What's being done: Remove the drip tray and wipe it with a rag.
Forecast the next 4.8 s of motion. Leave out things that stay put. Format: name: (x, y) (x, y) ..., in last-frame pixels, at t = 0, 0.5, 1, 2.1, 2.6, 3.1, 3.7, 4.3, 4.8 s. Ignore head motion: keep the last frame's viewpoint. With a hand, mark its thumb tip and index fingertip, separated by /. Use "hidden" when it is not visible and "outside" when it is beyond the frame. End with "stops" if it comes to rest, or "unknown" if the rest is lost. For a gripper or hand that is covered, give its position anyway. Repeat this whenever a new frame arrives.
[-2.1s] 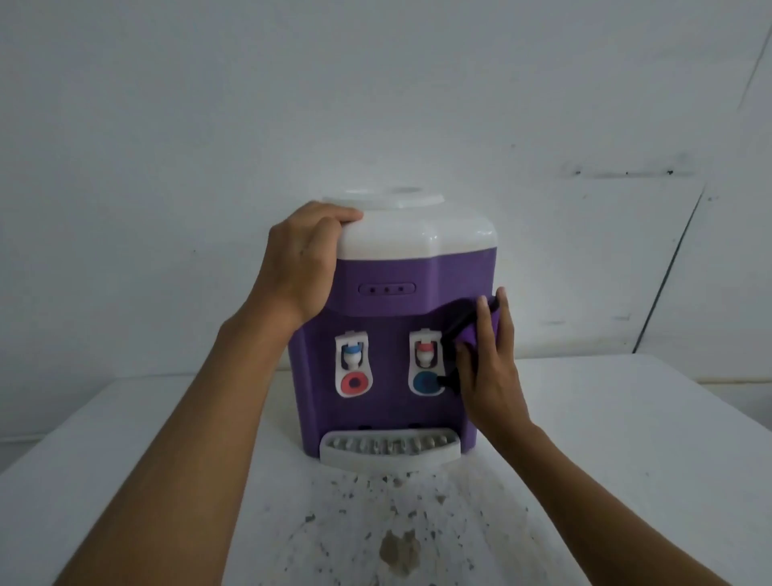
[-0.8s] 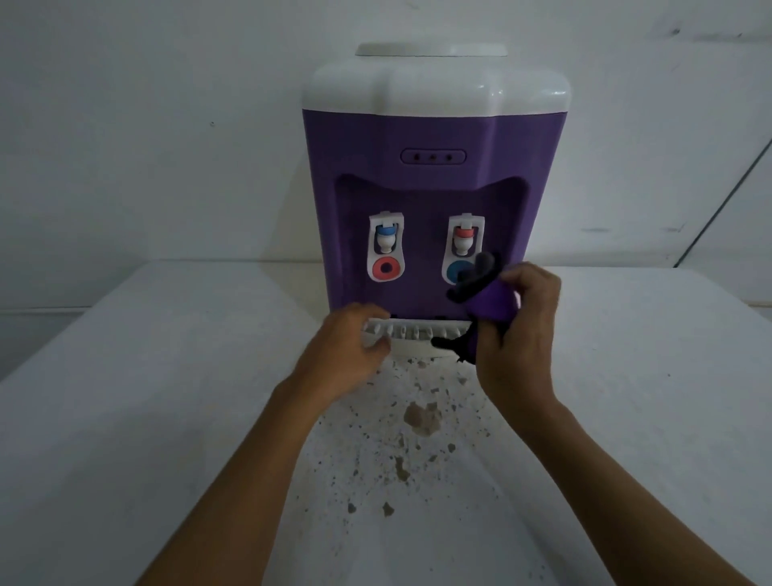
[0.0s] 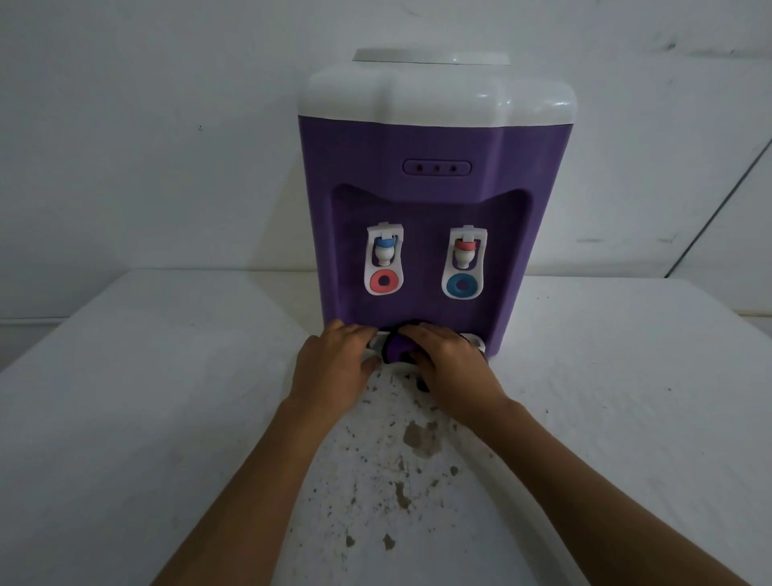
purple and dark gray rag: (403, 348) (465, 347) (511, 378) (426, 419) (396, 391) (446, 424) (490, 396) (480, 395) (383, 411)
white slotted drip tray: (410, 350) (413, 355) (408, 370) (415, 381) (423, 380) (413, 384) (411, 389) (410, 390) (436, 377)
left hand: (380, 355)/(378, 327) (382, 367)/(378, 330) (382, 402)/(374, 366) (383, 413)/(382, 373) (379, 415)/(377, 372) (382, 421)/(378, 375) (378, 419)/(376, 371) (381, 420)/(380, 374) (363, 402)/(379, 372)
right hand: (417, 349)/(402, 326) (475, 349)/(460, 321) (555, 322)/(499, 335) (413, 447)/(383, 384) (375, 406)/(379, 348) (446, 451)/(408, 391) (483, 412)/(470, 357) (474, 406)/(459, 360) (363, 439)/(352, 376)

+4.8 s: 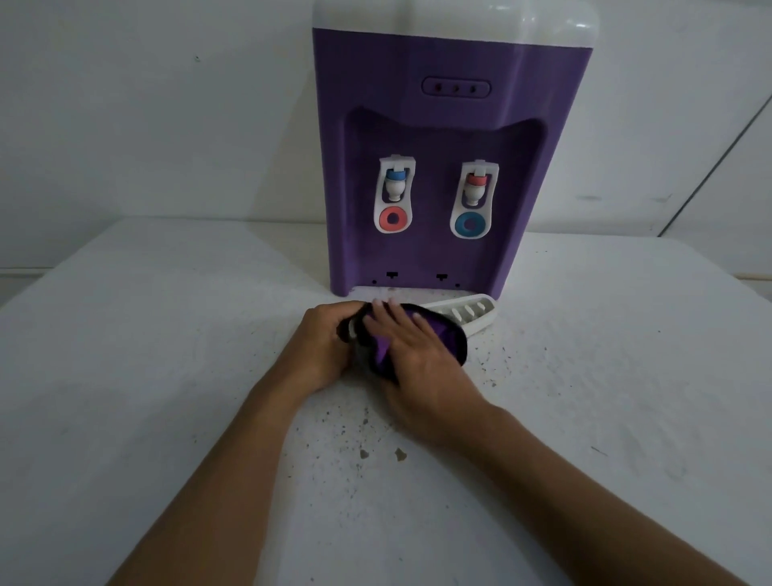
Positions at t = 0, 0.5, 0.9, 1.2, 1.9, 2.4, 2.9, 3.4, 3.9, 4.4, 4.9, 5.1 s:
purple and dark gray rag: (392, 342) (501, 327) (508, 298) (490, 329) (390, 298) (408, 281) (394, 315) (387, 314) (401, 332) (419, 305) (400, 308) (392, 313)
white slotted drip tray: (442, 315) (421, 326) (421, 326) (418, 327) (410, 334) (411, 332) (421, 330) (421, 331) (422, 329) (411, 332) (413, 335) (412, 338)
left hand: (371, 338)/(387, 309) (387, 352)/(389, 311) (390, 354)/(388, 312) (393, 353)/(390, 314) (393, 356)/(384, 321) (390, 357)/(381, 314) (381, 354)/(378, 324) (388, 354)/(377, 326) (388, 353)/(381, 320) (393, 359)/(382, 320) stops
right hand: (373, 368)/(362, 309) (493, 335)/(487, 316) (499, 275)/(500, 274) (470, 293)/(472, 284) (387, 307)/(397, 299) (389, 306)/(392, 287) (367, 309)/(391, 294) (375, 307)/(391, 307) (383, 352)/(378, 320) (402, 319)/(405, 286) (389, 321)/(374, 299) (381, 320)/(368, 303)

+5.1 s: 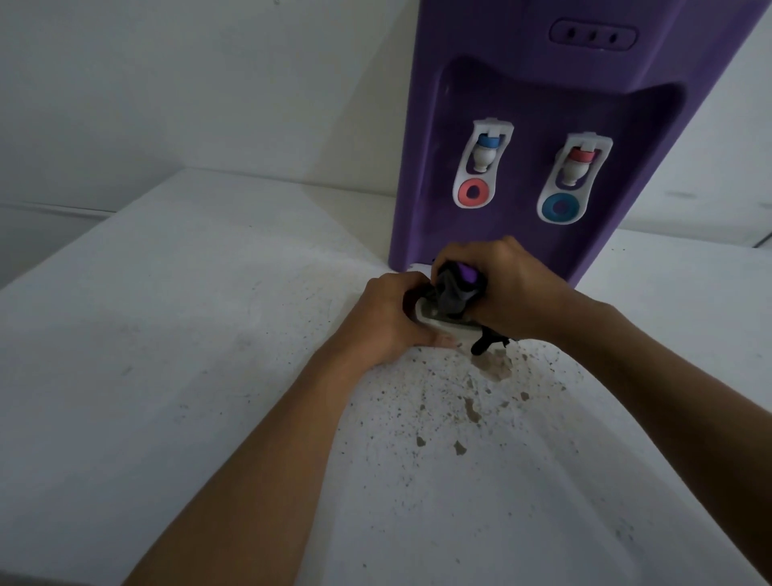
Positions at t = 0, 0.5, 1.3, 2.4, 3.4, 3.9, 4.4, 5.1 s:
purple and dark gray rag: (461, 296) (463, 298) (518, 305) (434, 297) (442, 317) (445, 313) (454, 303) (457, 297)
white slotted drip tray: (475, 326) (479, 324) (475, 319) (480, 327) (498, 328) stops
left hand: (455, 342)/(438, 302) (454, 342)/(440, 303) (454, 345)/(444, 302) (452, 345)/(439, 300) (448, 345)/(424, 260) (448, 344)/(421, 257) (450, 346)/(425, 261) (452, 345)/(441, 276)
right hand: (448, 302)/(437, 282) (454, 308)/(442, 286) (474, 284)/(479, 270) (434, 302)/(430, 298) (429, 314)/(409, 316) (435, 319)/(419, 318) (448, 304)/(428, 299) (457, 294)/(454, 298)

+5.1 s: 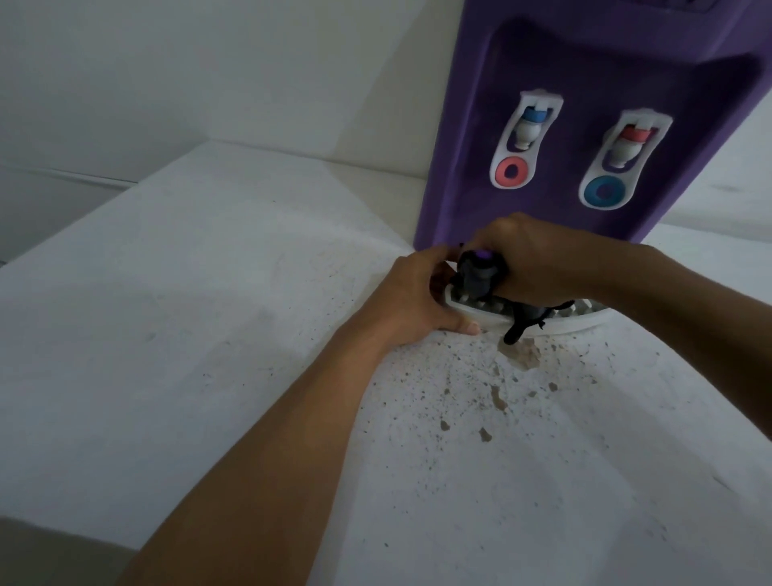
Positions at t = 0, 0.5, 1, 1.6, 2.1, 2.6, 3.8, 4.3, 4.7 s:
purple and dark gray rag: (487, 282) (503, 282) (515, 280) (536, 283) (578, 286) (589, 284) (604, 290) (615, 290) (610, 285)
left hand: (478, 331)/(470, 260) (476, 332)/(468, 272) (476, 334)/(468, 287) (478, 332)/(472, 286) (474, 332)/(470, 287) (477, 332)/(473, 284) stops
right hand: (486, 279)/(485, 282) (501, 287)/(509, 267) (514, 285)/(516, 280) (541, 277)/(534, 287) (582, 283)/(567, 291) (591, 281)/(579, 280) (588, 290)/(597, 280) (590, 285)/(589, 270) (609, 278)/(587, 266)

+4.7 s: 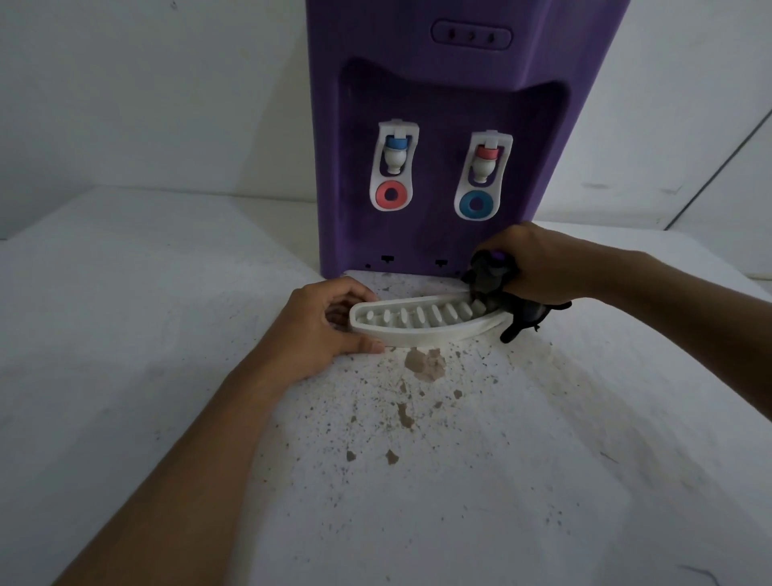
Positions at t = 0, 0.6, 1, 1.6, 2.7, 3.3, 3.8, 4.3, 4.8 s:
purple and dark gray rag: (499, 286) (486, 293) (492, 285) (496, 295) (492, 299) (473, 294) (473, 297) (476, 280) (462, 290)
right hand: (498, 280)/(478, 272) (483, 293)/(465, 292) (484, 298)/(472, 282) (497, 288)/(475, 287) (495, 294)/(483, 295) (470, 295)/(458, 293) (470, 297)/(446, 289) (444, 292)/(450, 279) (455, 297)/(439, 291)

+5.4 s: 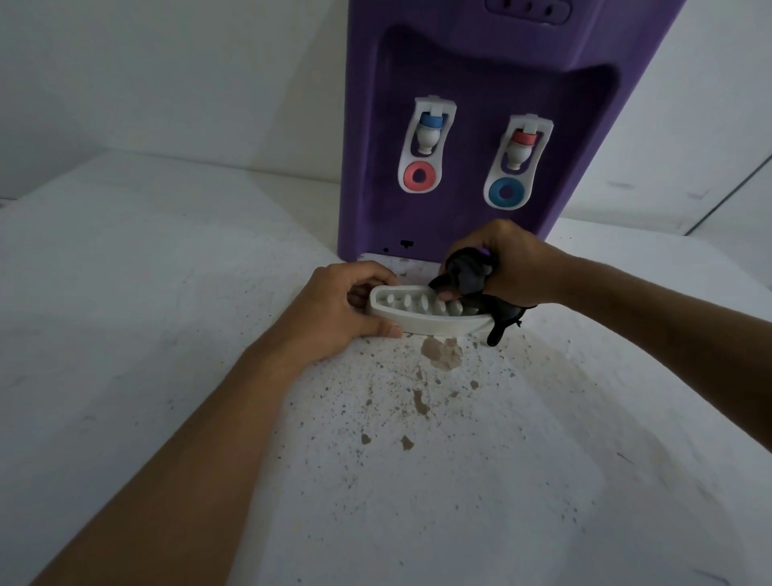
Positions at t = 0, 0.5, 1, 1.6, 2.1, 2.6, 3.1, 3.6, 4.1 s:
purple and dark gray rag: (474, 282) (495, 270) (472, 279) (478, 287) (536, 287) (532, 290) (533, 293) (573, 290) (564, 294)
right hand: (451, 293)/(445, 277) (465, 273)/(467, 249) (461, 291)/(450, 274) (472, 289)/(453, 277) (536, 288)/(506, 280) (531, 286)/(505, 283) (527, 289)/(513, 276) (544, 287)/(558, 280) (521, 296)/(536, 271)

